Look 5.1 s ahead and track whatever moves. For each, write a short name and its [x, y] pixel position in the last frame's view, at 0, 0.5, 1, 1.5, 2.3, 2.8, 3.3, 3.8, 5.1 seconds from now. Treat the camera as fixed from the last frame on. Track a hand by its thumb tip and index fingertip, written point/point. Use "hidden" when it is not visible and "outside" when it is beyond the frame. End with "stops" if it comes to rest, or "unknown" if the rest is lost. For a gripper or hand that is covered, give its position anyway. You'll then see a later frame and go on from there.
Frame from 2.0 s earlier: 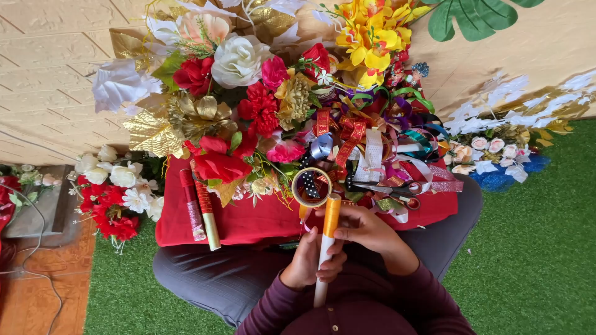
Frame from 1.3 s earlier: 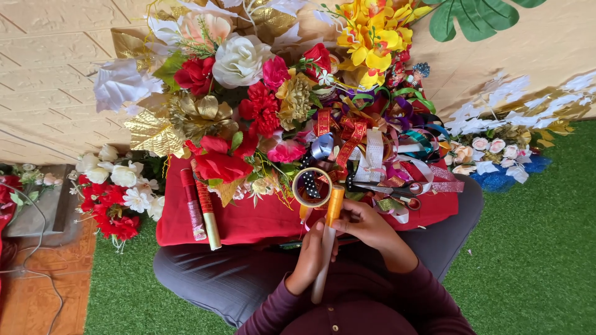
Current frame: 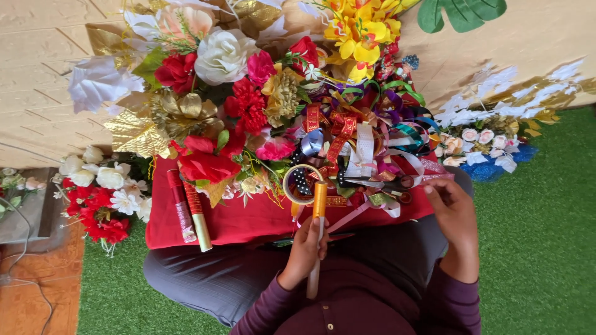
left hand: [315, 219]/[329, 227] [314, 225]/[326, 231] [316, 226]/[327, 234] [322, 228]/[329, 234] stops
right hand: [428, 188]/[426, 185] [402, 195]/[404, 188] [402, 196]/[402, 194] [385, 205]/[386, 206] [337, 227]/[338, 227] [336, 225]/[338, 229] [335, 225]/[336, 228] [335, 226]/[336, 228] [331, 232]/[327, 222]

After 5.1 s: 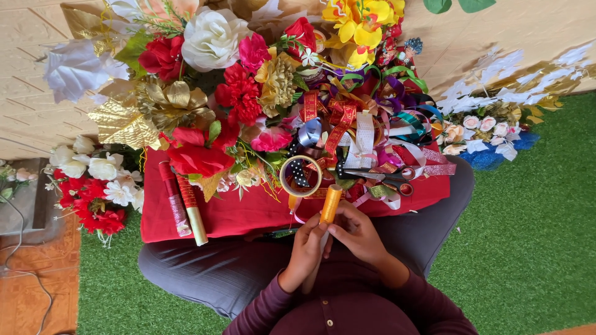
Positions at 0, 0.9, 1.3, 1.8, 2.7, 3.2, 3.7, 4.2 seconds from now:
scissors: [382, 177] [382, 177] [382, 177] [382, 177] [382, 175] [384, 177] [401, 184] [369, 222]
right hand: [328, 226]/[325, 215] [329, 223]/[326, 216] [325, 223]/[325, 217] [328, 223]/[324, 216] [383, 181]/[383, 169] [390, 181]/[391, 174] [402, 187]/[400, 175] [366, 223]/[358, 220]

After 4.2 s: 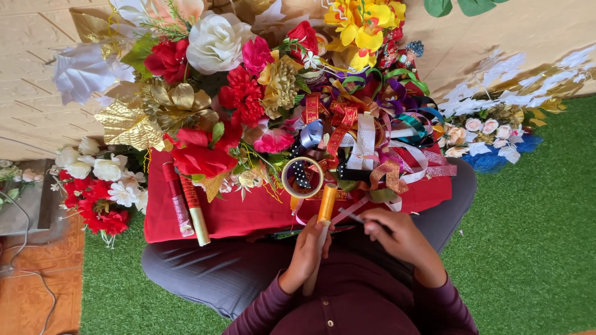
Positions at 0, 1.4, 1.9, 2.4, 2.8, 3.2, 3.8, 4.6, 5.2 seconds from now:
scissors: [371, 223] [350, 233] [354, 233] [343, 237] [334, 238] [338, 237] stops
left hand: [320, 223]/[334, 230] [319, 221]/[324, 231] [313, 219]/[325, 229] [308, 215]/[322, 227] [307, 215]/[317, 229] [312, 217]/[320, 223] [318, 218]/[321, 223] [323, 227]/[323, 225] [313, 220]/[325, 233]
right hand: [368, 225]/[359, 222] [347, 233]/[340, 227] [352, 232]/[345, 229] [343, 237]/[339, 239] [334, 239]/[326, 240] [339, 236]/[333, 239] [338, 237]/[331, 240] [341, 239]/[335, 242] [341, 240]/[337, 246]

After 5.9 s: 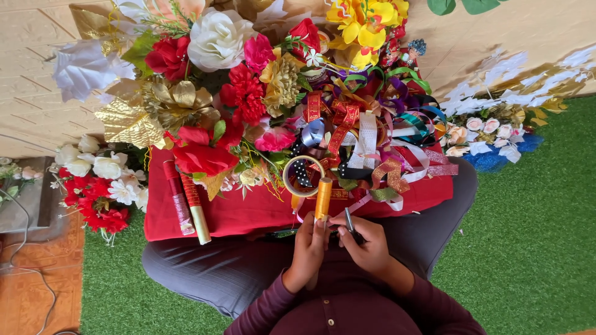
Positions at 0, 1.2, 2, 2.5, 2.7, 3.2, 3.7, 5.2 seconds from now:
scissors: [354, 234] [352, 233] [355, 219] [360, 217] [361, 218] [361, 216] [356, 220] [354, 219]
left hand: [320, 222]/[330, 224] [323, 220]/[329, 221] [328, 222]/[331, 218] [331, 223]/[331, 217] stops
right hand: [340, 229]/[331, 220] [338, 229]/[329, 218] [337, 221]/[339, 222] [336, 218]/[343, 214] [337, 215]/[345, 213] [342, 215]/[346, 209] [338, 220]/[339, 224] [338, 218]/[340, 226]

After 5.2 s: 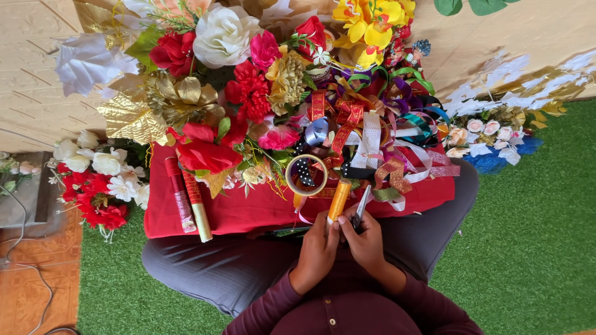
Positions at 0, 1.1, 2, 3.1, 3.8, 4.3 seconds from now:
scissors: [357, 219] [354, 220] [340, 243] stops
left hand: [337, 223]/[336, 218] [329, 218]/[342, 231] [316, 217]/[327, 232] stops
right hand: [340, 217]/[342, 225] [337, 220]/[333, 215] [339, 240]/[344, 264] [335, 239]/[338, 260] stops

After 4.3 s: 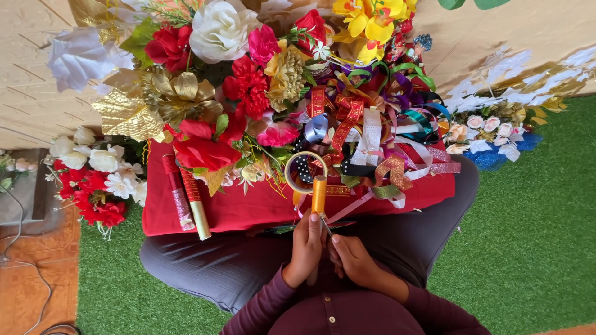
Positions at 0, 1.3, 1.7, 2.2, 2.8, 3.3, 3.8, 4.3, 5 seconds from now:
scissors: [334, 241] [355, 230] [354, 225] [361, 218] [353, 224] stops
left hand: [314, 215]/[321, 233] [326, 221]/[332, 230] [325, 221]/[331, 234] [318, 213]/[335, 228] [319, 211]/[335, 230] [317, 209]/[333, 231] [316, 208]/[331, 230] [317, 208]/[332, 229] [311, 206]/[328, 225]
right hand: [333, 236]/[338, 258] [335, 222]/[335, 226] [333, 221]/[332, 214] [362, 215]/[349, 209] [341, 222]/[342, 221] [346, 222]/[345, 222] [343, 221]/[345, 219] stops

